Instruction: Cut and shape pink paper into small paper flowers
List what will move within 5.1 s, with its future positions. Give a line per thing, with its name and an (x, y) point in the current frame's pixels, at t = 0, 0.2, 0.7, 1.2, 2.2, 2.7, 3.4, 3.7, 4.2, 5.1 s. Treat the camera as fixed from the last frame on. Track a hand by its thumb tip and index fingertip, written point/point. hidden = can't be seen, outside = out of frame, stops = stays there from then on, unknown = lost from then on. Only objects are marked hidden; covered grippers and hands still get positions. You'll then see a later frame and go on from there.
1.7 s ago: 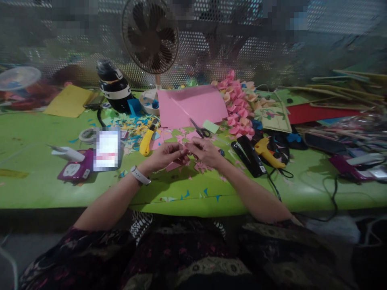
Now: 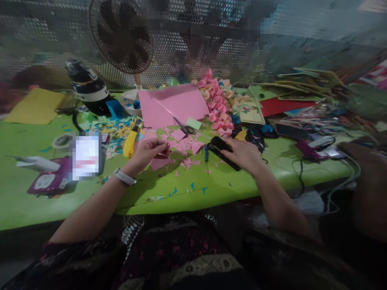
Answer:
black stapler: (224, 153) (216, 149) (207, 148) stops
black-handled scissors: (184, 128) (184, 128) (184, 128) (184, 128) (179, 125) (181, 129) (175, 146) stops
small pink paper cutout: (167, 147) (167, 147) (168, 147) (167, 146) (167, 145) (163, 140) stops
left hand: (171, 144)/(168, 148) (171, 144)/(168, 148) (171, 145)/(169, 148) (171, 144)/(169, 147) (170, 144)/(168, 147) (164, 137)/(164, 140) stops
right hand: (223, 149)/(222, 140) (214, 147)/(215, 141) (202, 145)/(204, 140) (199, 130)/(198, 130) (183, 130)/(185, 125) (179, 133)/(182, 132) (171, 155)/(180, 153) stops

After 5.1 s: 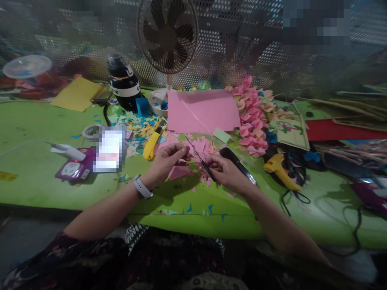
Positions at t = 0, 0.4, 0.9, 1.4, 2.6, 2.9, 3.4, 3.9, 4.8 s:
black-handled scissors: (201, 160) (202, 160) (202, 160) (202, 161) (214, 152) (230, 139) (243, 143) (233, 147) (232, 149)
small pink paper cutout: (188, 149) (188, 150) (188, 150) (188, 148) (181, 145) (186, 149) (191, 151) (187, 156) (187, 154)
folded pink paper square: (216, 158) (216, 158) (216, 158) (216, 158) (216, 158) (216, 158) (216, 158) (216, 158) (209, 151)
left hand: (191, 147)/(188, 152) (190, 148)/(189, 153) (190, 148)/(189, 153) (189, 147)/(188, 150) (182, 140)/(181, 147) (182, 141)/(184, 147) (188, 150)/(192, 146) (189, 159)/(195, 150) (184, 161)/(192, 147)
right hand: (196, 171)/(205, 169) (196, 171)/(204, 169) (196, 170)/(206, 169) (197, 169)/(206, 170) (208, 158)/(213, 160) (224, 147)/(229, 149) (237, 143)/(242, 146) (238, 152)/(242, 150) (210, 144)/(206, 143)

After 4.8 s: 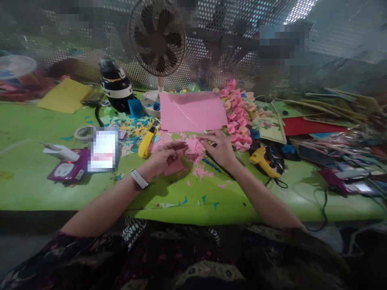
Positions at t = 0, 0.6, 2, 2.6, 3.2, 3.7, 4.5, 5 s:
folded pink paper square: (200, 147) (194, 149) (192, 153) (191, 153) (191, 153) (191, 152) (192, 153) (192, 155)
left hand: (178, 156)/(185, 143) (186, 153)/(186, 150) stops
right hand: (201, 140)/(198, 140) (191, 142)/(196, 144) (188, 151)/(191, 152) (187, 149)/(191, 149) (190, 148)/(195, 150) (191, 148)/(195, 151) stops

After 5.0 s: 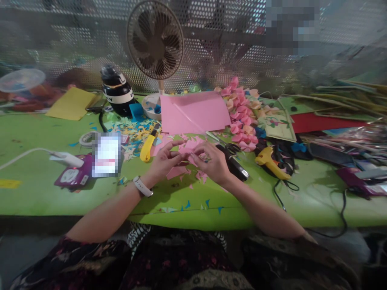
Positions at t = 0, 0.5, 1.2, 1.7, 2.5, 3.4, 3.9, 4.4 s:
folded pink paper square: (193, 159) (192, 155) (189, 162) (189, 161) (189, 162) (190, 160) (194, 149) (208, 152)
left hand: (188, 155)/(184, 143) (187, 151)/(182, 138) (189, 165)/(187, 166) (189, 166)/(187, 165) (189, 166)/(187, 166) (188, 164)/(184, 161) (190, 150)/(190, 147) (208, 154)/(205, 154)
right hand: (192, 154)/(194, 156) (189, 152)/(197, 159) (190, 164)/(198, 168) (190, 165)/(197, 170) (190, 165)/(197, 169) (194, 166)/(197, 167) (219, 141)/(220, 140) (223, 159)/(219, 150)

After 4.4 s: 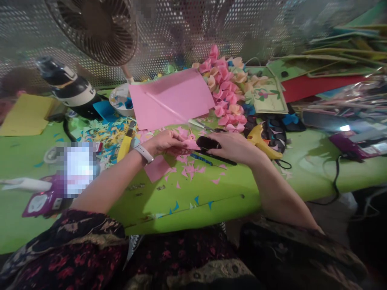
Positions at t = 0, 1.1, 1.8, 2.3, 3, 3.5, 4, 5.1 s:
left hand: (191, 147)/(189, 147) (191, 145)/(188, 143) (191, 146)/(189, 144) (191, 150)/(188, 148) (195, 154)/(190, 152) (191, 151)/(187, 148) stops
right hand: (208, 149)/(204, 140) (193, 139)/(198, 140) (193, 140)/(198, 141) (197, 137)/(197, 137) (191, 129)/(196, 134) (187, 130)/(197, 142) (189, 131)/(197, 142) (188, 135)/(204, 141)

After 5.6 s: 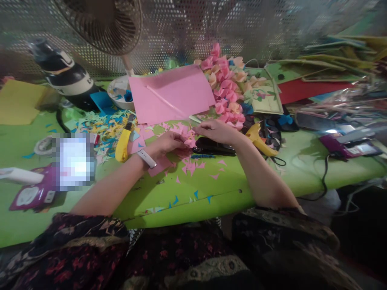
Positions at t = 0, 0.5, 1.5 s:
right hand: (190, 129)/(206, 135) (190, 129)/(205, 136) (181, 127)/(182, 125)

